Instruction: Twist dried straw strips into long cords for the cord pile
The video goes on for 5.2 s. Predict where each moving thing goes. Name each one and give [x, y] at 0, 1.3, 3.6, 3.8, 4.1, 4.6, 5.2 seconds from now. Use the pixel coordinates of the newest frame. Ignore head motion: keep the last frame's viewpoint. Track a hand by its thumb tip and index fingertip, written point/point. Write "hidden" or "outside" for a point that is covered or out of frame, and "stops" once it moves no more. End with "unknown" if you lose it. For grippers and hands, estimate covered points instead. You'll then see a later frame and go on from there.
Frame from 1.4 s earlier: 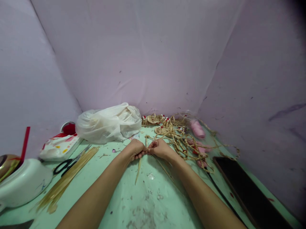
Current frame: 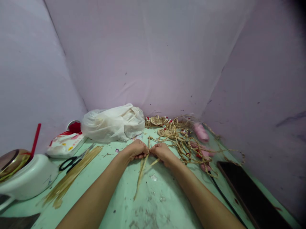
dried straw strip: hidden hidden hidden hidden [93, 157] [98, 164] [105, 156]

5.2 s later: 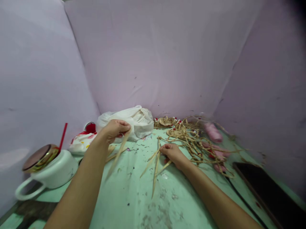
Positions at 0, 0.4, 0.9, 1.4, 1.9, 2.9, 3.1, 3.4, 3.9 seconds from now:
dried straw strip: [120, 153] [147, 171] [151, 178] [145, 170] [144, 168] [166, 183] [164, 183] [171, 179] [183, 178]
left hand: [132, 129]/[131, 130] [162, 147]/[159, 148] [159, 148]/[159, 150] [158, 147]/[157, 149] [158, 148]/[157, 150] [163, 150]/[158, 150] [162, 149]/[160, 150] [163, 148]/[162, 150] [163, 150]/[161, 152]

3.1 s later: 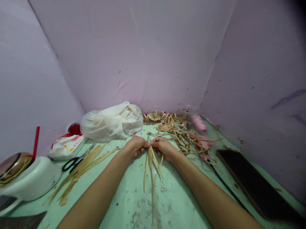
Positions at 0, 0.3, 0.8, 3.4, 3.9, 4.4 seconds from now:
dried straw strip: [153, 178] [159, 173] [170, 171] [171, 178] [168, 171] hidden

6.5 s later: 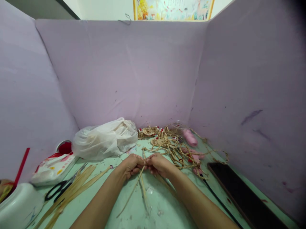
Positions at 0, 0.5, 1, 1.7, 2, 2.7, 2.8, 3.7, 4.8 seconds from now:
dried straw strip: [86, 186] [86, 186] [86, 186] [86, 186] [86, 186] [86, 186] [86, 186] [86, 186] [126, 187]
right hand: [146, 165]/[145, 165] [147, 165]/[148, 166] [148, 165]/[149, 165] [149, 166]/[148, 167] [150, 168]/[149, 172] [149, 162]/[147, 164] [146, 166]/[145, 166] stops

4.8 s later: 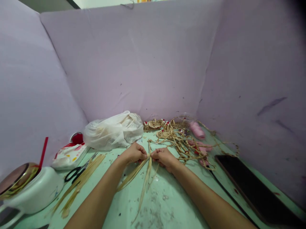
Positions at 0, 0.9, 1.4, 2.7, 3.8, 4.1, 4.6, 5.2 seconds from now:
dried straw strip: [133, 174] [153, 181] [164, 170] [173, 173] hidden hidden hidden hidden
left hand: [147, 158]/[145, 159] [151, 156]/[149, 160] [157, 156]/[152, 158] [152, 158]/[151, 159] [149, 157]/[145, 157] stops
right hand: [151, 157]/[152, 158] [152, 156]/[152, 156] [154, 157]/[154, 156] [155, 159]/[154, 159] [151, 164]/[150, 164] [157, 157]/[159, 160] [151, 160]/[151, 161] [166, 177]/[163, 173]

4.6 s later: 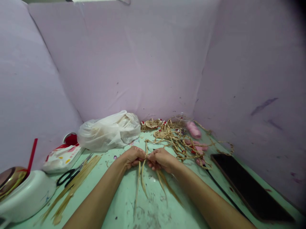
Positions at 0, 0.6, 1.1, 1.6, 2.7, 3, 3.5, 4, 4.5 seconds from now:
partly twisted straw cord: [146, 159] [146, 159] [147, 158] [145, 158] [147, 152] [147, 158] [147, 160] [145, 163] [146, 161]
left hand: [146, 158]/[143, 158] [147, 158]/[142, 158] [148, 158]/[143, 159] [145, 158]/[141, 158] [151, 167]/[151, 167] [145, 154]/[147, 158] [146, 160]/[146, 162] [146, 161]/[141, 162] [145, 162]/[143, 164]
right hand: [148, 160]/[149, 161] [164, 178]/[160, 173] [161, 176]/[166, 177] [169, 155]/[166, 152] [150, 160]/[151, 159] [149, 158]/[150, 159] [151, 161]/[151, 162] [149, 163]/[149, 167] [147, 161]/[148, 164]

